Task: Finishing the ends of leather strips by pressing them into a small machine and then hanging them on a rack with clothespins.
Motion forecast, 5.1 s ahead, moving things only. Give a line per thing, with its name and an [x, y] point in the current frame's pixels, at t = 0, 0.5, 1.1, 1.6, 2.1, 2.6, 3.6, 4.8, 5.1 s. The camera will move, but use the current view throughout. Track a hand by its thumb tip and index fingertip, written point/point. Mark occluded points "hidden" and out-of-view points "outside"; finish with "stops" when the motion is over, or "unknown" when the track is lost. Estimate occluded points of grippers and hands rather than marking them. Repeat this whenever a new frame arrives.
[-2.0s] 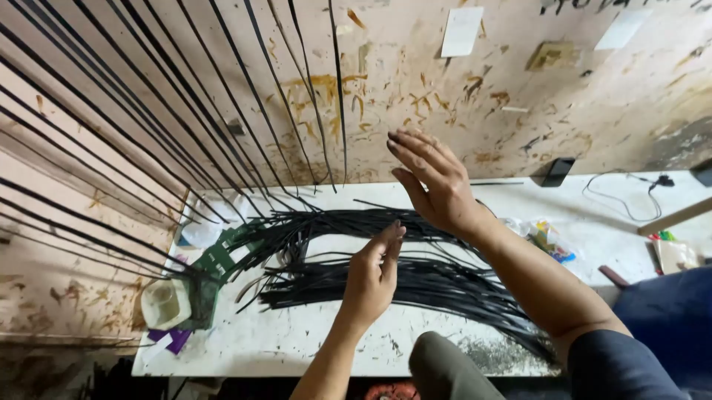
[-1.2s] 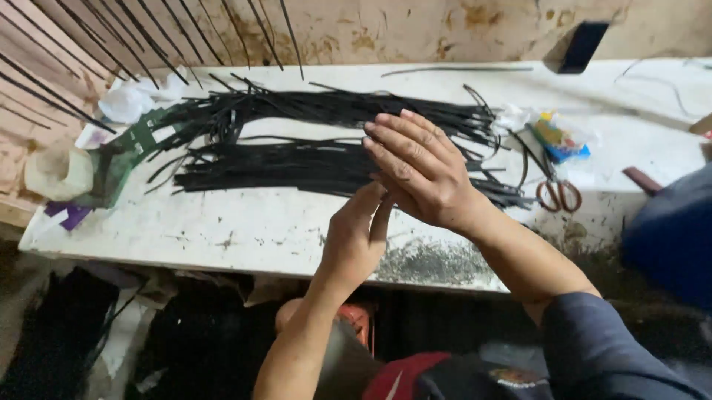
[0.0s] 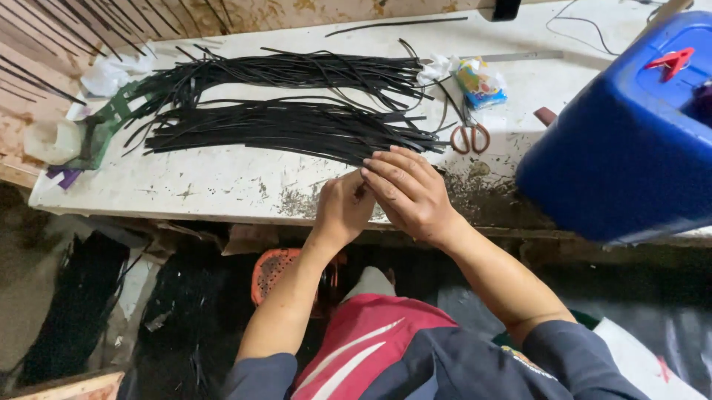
black leather strip: hidden hidden hidden [387, 110] [395, 84] [402, 74] [417, 59] [427, 56] [429, 31]
left hand: [367, 184]/[369, 195] [379, 149]/[386, 145] [389, 181]/[390, 177] [393, 117]/[397, 113] [390, 88]/[393, 80] [393, 80]/[394, 72] [404, 55]/[404, 55] [425, 28]/[427, 29] [418, 30]/[433, 31]
right hand: [365, 182]/[360, 175] [382, 135]/[377, 132] [376, 110]/[374, 110] [391, 103]/[389, 97] [409, 87]/[409, 79] [415, 76]/[417, 71] [434, 66]/[434, 64] [432, 81]/[426, 85] [460, 54]/[473, 35]

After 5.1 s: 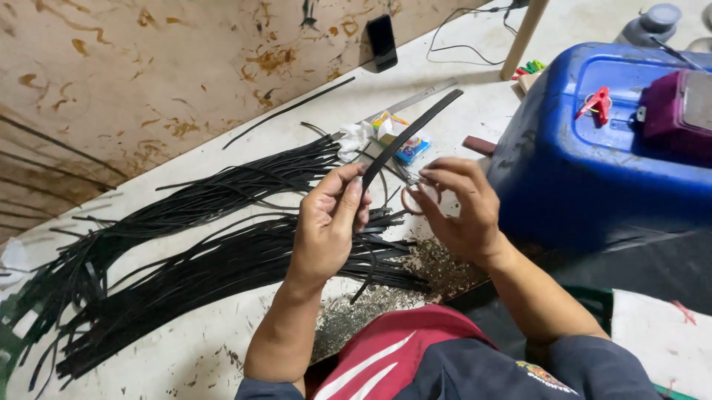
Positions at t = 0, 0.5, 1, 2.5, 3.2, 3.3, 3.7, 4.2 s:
black leather strip: [368, 178] [416, 164] [558, 127] [622, 79] [625, 79] [622, 80] [626, 86] [660, 98]
left hand: [356, 184]/[371, 174] [436, 179]/[438, 144] [560, 136]/[571, 134] [665, 85]/[674, 86] [653, 83]/[667, 79] [651, 84]/[663, 81] [648, 95]/[659, 92] [670, 110]/[681, 104]
right hand: [415, 189]/[422, 171] [499, 151]/[494, 148] [623, 141]/[617, 143] outside outside/[711, 93] [710, 96]/[706, 95] outside outside

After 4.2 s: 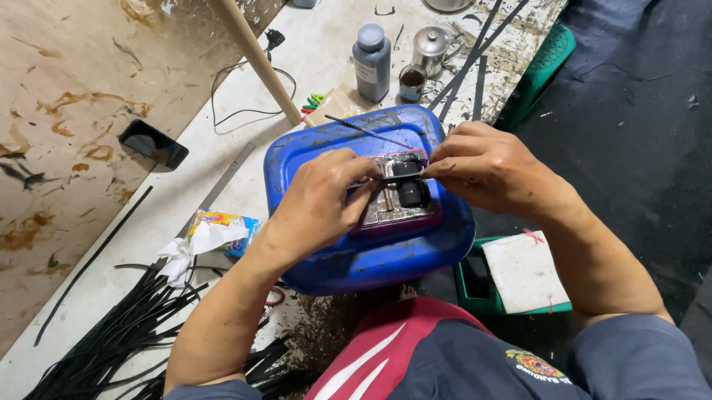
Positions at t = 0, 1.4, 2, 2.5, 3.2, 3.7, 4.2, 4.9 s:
black leather strip: [356, 184] [365, 185] [373, 183] [391, 182] [398, 179] [402, 179] [402, 178] [396, 181]
right hand: [434, 171]/[426, 179] [443, 172]/[433, 179] [436, 177]/[428, 182] [443, 176]/[434, 180] [428, 175]/[420, 179] [437, 174]/[428, 178] [440, 173]/[432, 178] [418, 176]/[408, 184]

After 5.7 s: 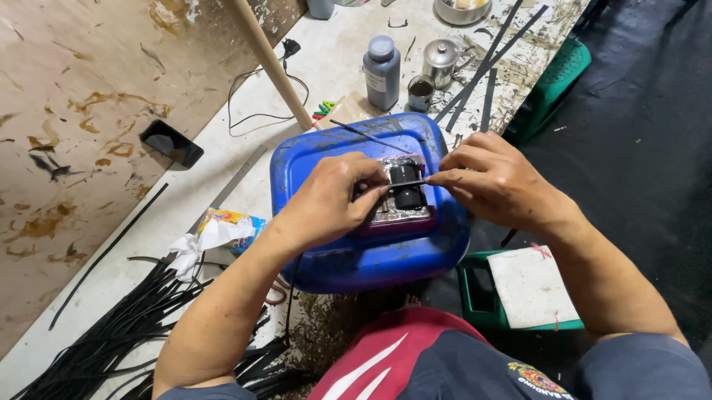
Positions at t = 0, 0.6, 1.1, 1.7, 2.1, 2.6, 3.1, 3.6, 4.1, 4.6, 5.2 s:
right hand: [442, 182]/[432, 183] [443, 177]/[438, 181] [442, 178]/[437, 182] [437, 180]/[431, 181] [444, 177]/[435, 179] [446, 179]/[439, 181] [438, 178]/[430, 180] [425, 184]/[415, 187] [422, 180]/[416, 186] [434, 182]/[425, 185] [440, 184]/[435, 187]

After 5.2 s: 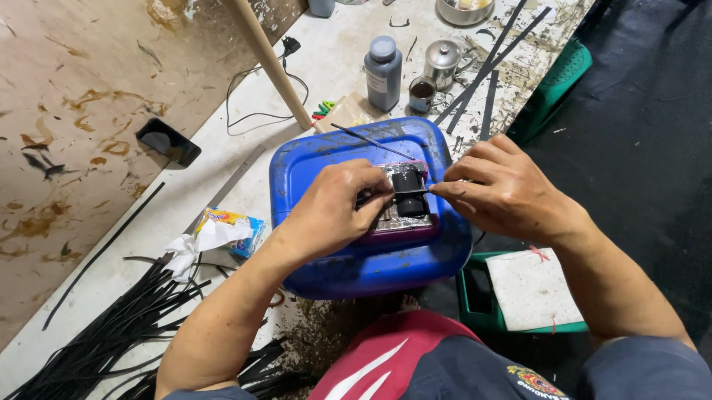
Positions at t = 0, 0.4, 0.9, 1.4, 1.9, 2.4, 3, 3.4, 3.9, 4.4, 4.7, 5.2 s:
black leather strip: [417, 192] [414, 192] [413, 193] [434, 192] [447, 193] [455, 192] [468, 196] [476, 228] [457, 362] outside outside outside
left hand: [384, 200]/[388, 197] [387, 201]/[388, 198] [384, 202]/[388, 203] [383, 202]/[409, 198] [397, 209]/[426, 190] [395, 208]/[431, 188] [393, 198]/[396, 172] [437, 252]/[427, 268] [437, 384]/[430, 394] outside outside outside
right hand: [442, 191]/[437, 194] [436, 191]/[425, 194] [439, 194]/[427, 196] [457, 194]/[447, 196] [469, 194]/[451, 194] [473, 193]/[461, 194] [490, 201]/[477, 198] [495, 235]/[484, 231] [469, 369]/[457, 364] outside outside unknown

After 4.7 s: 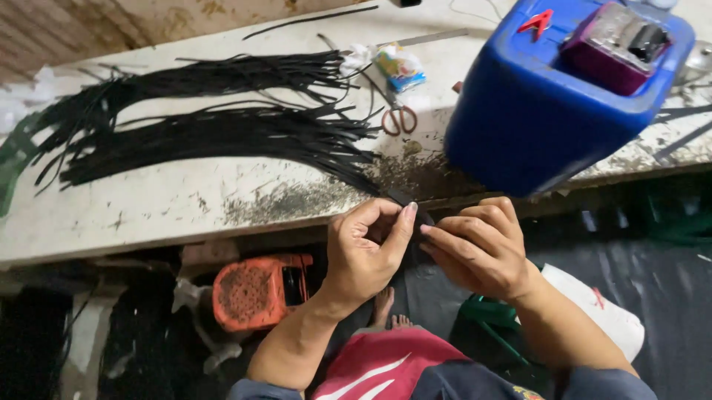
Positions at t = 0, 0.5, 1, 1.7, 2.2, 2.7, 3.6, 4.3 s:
black leather strip: [426, 222] [351, 258] [261, 278] [109, 298] [47, 250] outside outside outside
left hand: [412, 207]/[412, 225] [331, 254]/[329, 268] [235, 273]/[239, 287] [75, 291]/[87, 303] outside outside outside outside
right hand: [429, 241]/[422, 230] outside outside [120, 309]/[125, 297] [84, 253]/[97, 246] [1, 241]/[23, 226] outside outside

